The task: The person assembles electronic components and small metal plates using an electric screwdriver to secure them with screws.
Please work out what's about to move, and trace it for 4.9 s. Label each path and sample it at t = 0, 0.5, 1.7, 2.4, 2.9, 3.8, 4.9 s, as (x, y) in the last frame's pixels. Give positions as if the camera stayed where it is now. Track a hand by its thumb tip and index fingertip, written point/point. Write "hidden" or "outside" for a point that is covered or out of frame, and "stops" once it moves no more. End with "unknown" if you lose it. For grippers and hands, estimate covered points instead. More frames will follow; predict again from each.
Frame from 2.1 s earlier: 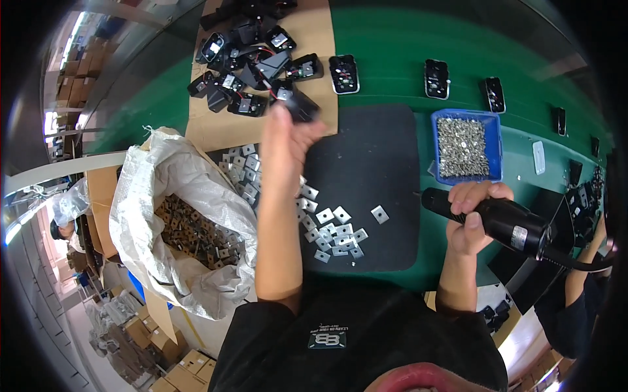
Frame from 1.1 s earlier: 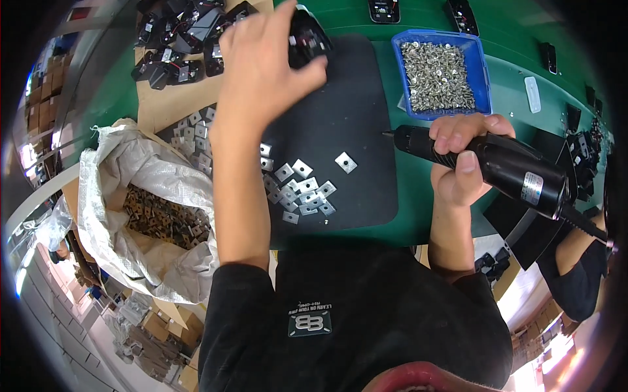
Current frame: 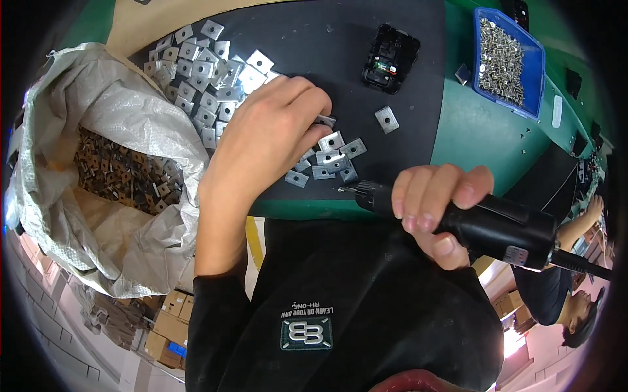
black electric screwdriver: (461, 216) (543, 190) (544, 187) (543, 184) (543, 182) (550, 207) (531, 210)
small square metal plate: (325, 121) (373, 69) (391, 52) (395, 48) (403, 37) stops
small silver screw: (341, 189) (427, 139) (445, 132) (450, 131) (451, 131) (442, 147) (426, 153)
left hand: (321, 127)/(326, 109) (364, 85)/(349, 70) (377, 62)/(377, 40) (385, 58)/(376, 43) (394, 46)/(388, 20) (400, 115)/(390, 93) (423, 171)/(408, 147)
right hand: (430, 256)/(469, 200) (558, 230)/(579, 179) (546, 215)/(556, 166) (544, 208)/(550, 160) (542, 207)/(546, 159) (569, 252)/(595, 209) (557, 276)/(589, 237)

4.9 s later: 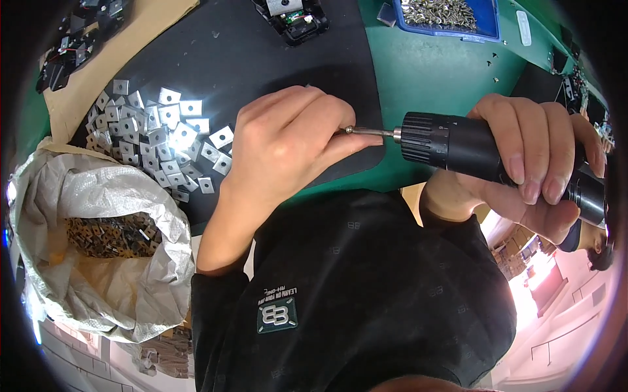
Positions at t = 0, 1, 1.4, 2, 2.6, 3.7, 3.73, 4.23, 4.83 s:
black electric screwdriver: (505, 157) (534, 144) (548, 101) (514, 67) (504, 50) (512, 117) (514, 115) (519, 125) (582, 114)
black plastic electronics housing: (292, 17) (292, 17) (316, 32) (324, 42) (326, 44) hidden hidden hidden hidden
small square metal plate: (285, 5) (285, 5) (314, 23) (323, 31) (327, 33) hidden hidden hidden hidden
small square metal plate: (313, 99) (313, 99) (313, 99) (313, 99) (313, 99) (313, 99) (313, 99) (313, 99) (294, 90)
small silver screw: (346, 129) (360, 97) (339, 26) (318, 29) hidden hidden hidden hidden hidden
left hand: (366, 141)/(337, 122) (301, 76)/outside (305, 66)/outside (312, 79)/(322, 4) (318, 81)/(326, 5) unknown
right hand: (555, 238)/(592, 185) (574, 224)/(607, 165) unknown

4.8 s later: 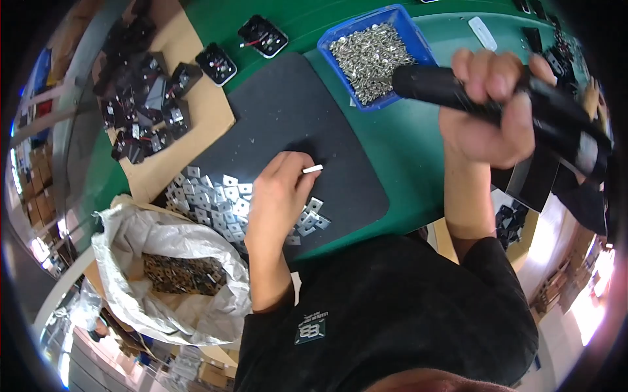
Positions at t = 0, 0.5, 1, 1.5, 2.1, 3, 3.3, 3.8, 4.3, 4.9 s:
black electric screwdriver: (505, 101) (496, 75) (514, 94) (512, 99) (509, 103) (515, 119) (517, 118) (516, 162) (492, 183) (488, 181)
black plastic electronics housing: (216, 64) (216, 64) (216, 64) (211, 69) (305, 160) hidden hidden hidden hidden hidden
small square metal plate: (312, 170) (192, 73) (216, 63) (210, 66) (307, 155) hidden hidden hidden hidden hidden
small silver screw: hidden hidden hidden hidden hidden (391, 90) (395, 83) (385, 127) (358, 161) (348, 158)
left hand: (314, 172)/(306, 166) (199, 76)/(189, 77) (214, 63)/(205, 59) (199, 66)/(184, 60) (304, 157)/(298, 134) (387, 104)/(389, 82) (382, 94)/(391, 75) (374, 137)/(378, 124) (362, 162)/(362, 151) (356, 160)/(353, 147)
right hand: (520, 111)/(542, 52) (483, 51)/(504, 37) (505, 82)/(526, 49) (504, 91)/(523, 52) (539, 114)/(550, 73) (558, 171)/(571, 105) (560, 169)/(575, 110) (587, 232)/(604, 167) (551, 263)/(583, 190) (554, 260)/(588, 192)

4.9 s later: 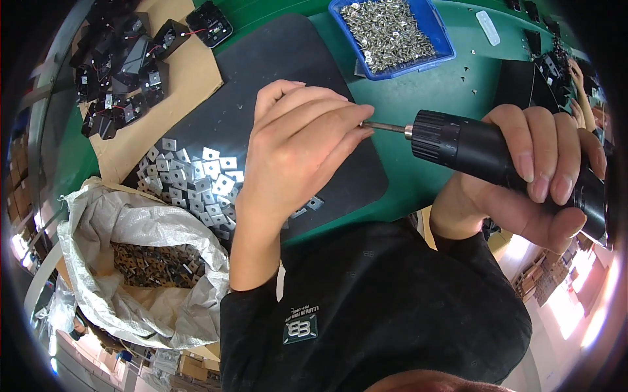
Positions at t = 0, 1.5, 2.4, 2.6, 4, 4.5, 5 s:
black electric screwdriver: (510, 159) (453, 128) (428, 105) (420, 103) (463, 92) (478, 97) (492, 16)
black plastic electronics housing: hidden (315, 128) (328, 125) (328, 123) hidden hidden hidden
small square metal plate: hidden (313, 119) (325, 115) (325, 115) hidden hidden hidden
small square metal plate: hidden hidden hidden hidden hidden (279, 192) (287, 128)
small silver screw: (362, 123) (309, 127) (298, 119) hidden hidden hidden hidden
left hand: (359, 132)/(360, 116) (312, 152)/(299, 91) (324, 149)/(314, 89) (325, 150)/(320, 90) (107, 163)/(121, 117) (283, 198)/(275, 184) (287, 136)/(271, 131)
right hand: (575, 237)/(601, 175) (480, 191)/(504, 86) (465, 142)/(476, 66) (451, 138)/(462, 76) (426, 95)/(448, 37) (509, 125)/(521, 57) unknown

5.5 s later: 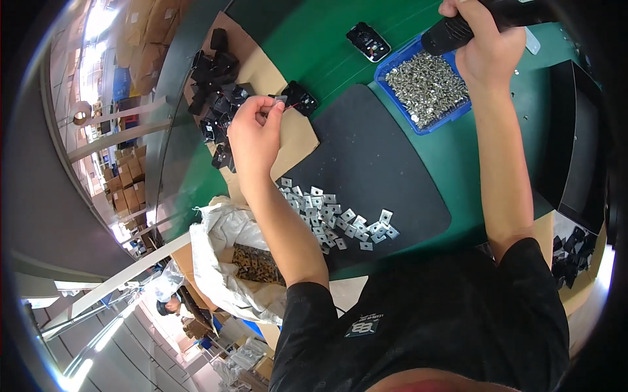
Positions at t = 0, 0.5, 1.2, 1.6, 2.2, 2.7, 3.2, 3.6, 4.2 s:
black electric screwdriver: (486, 20) (509, 32) (516, 40) (500, 54) (486, 83) (486, 82) (471, 81) (459, 86) (426, 66)
black plastic electronics housing: (299, 99) (299, 99) (297, 101) (364, 150) (375, 152) hidden hidden hidden (371, 153)
small square metal plate: (280, 101) (289, 98) (298, 96) (365, 143) hidden hidden hidden hidden (369, 144)
small silver screw: hidden hidden hidden hidden (384, 139) (384, 141) (377, 142) (370, 145) (355, 148)
left hand: (279, 106)/(271, 105) (288, 100)/(283, 97) (293, 96)/(282, 87) (363, 147)/(352, 126) (400, 146)/(387, 125) (395, 141)/(390, 127) (392, 139)/(386, 130) (391, 140)/(383, 134) (386, 173)/(355, 124)

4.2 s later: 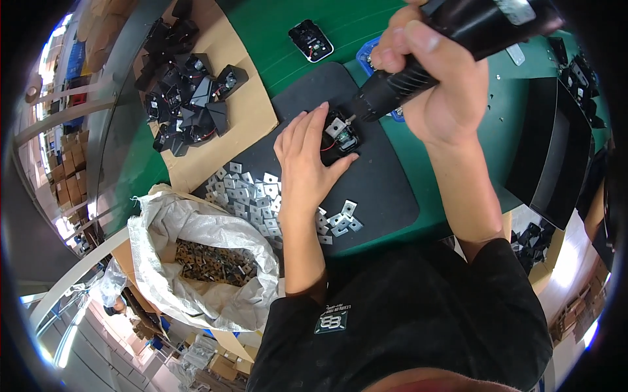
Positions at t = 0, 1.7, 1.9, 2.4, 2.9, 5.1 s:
black electric screwdriver: (446, 47) (403, 52) (407, 54) (405, 54) (406, 48) (487, 50)
small square metal plate: (348, 208) (348, 208) (348, 208) (348, 208) (348, 208) (343, 183)
left hand: (350, 161)/(325, 105) (357, 146)/(334, 97) (356, 146)/(333, 97) (357, 147)/(335, 97) (357, 150)/(337, 100) (343, 191)/(330, 180)
right hand: (407, 22)/outside (356, 42)/(366, 9) (359, 43)/(366, 9) (348, 56)/(358, 20) (343, 72)/(345, 26) (504, 0)/outside

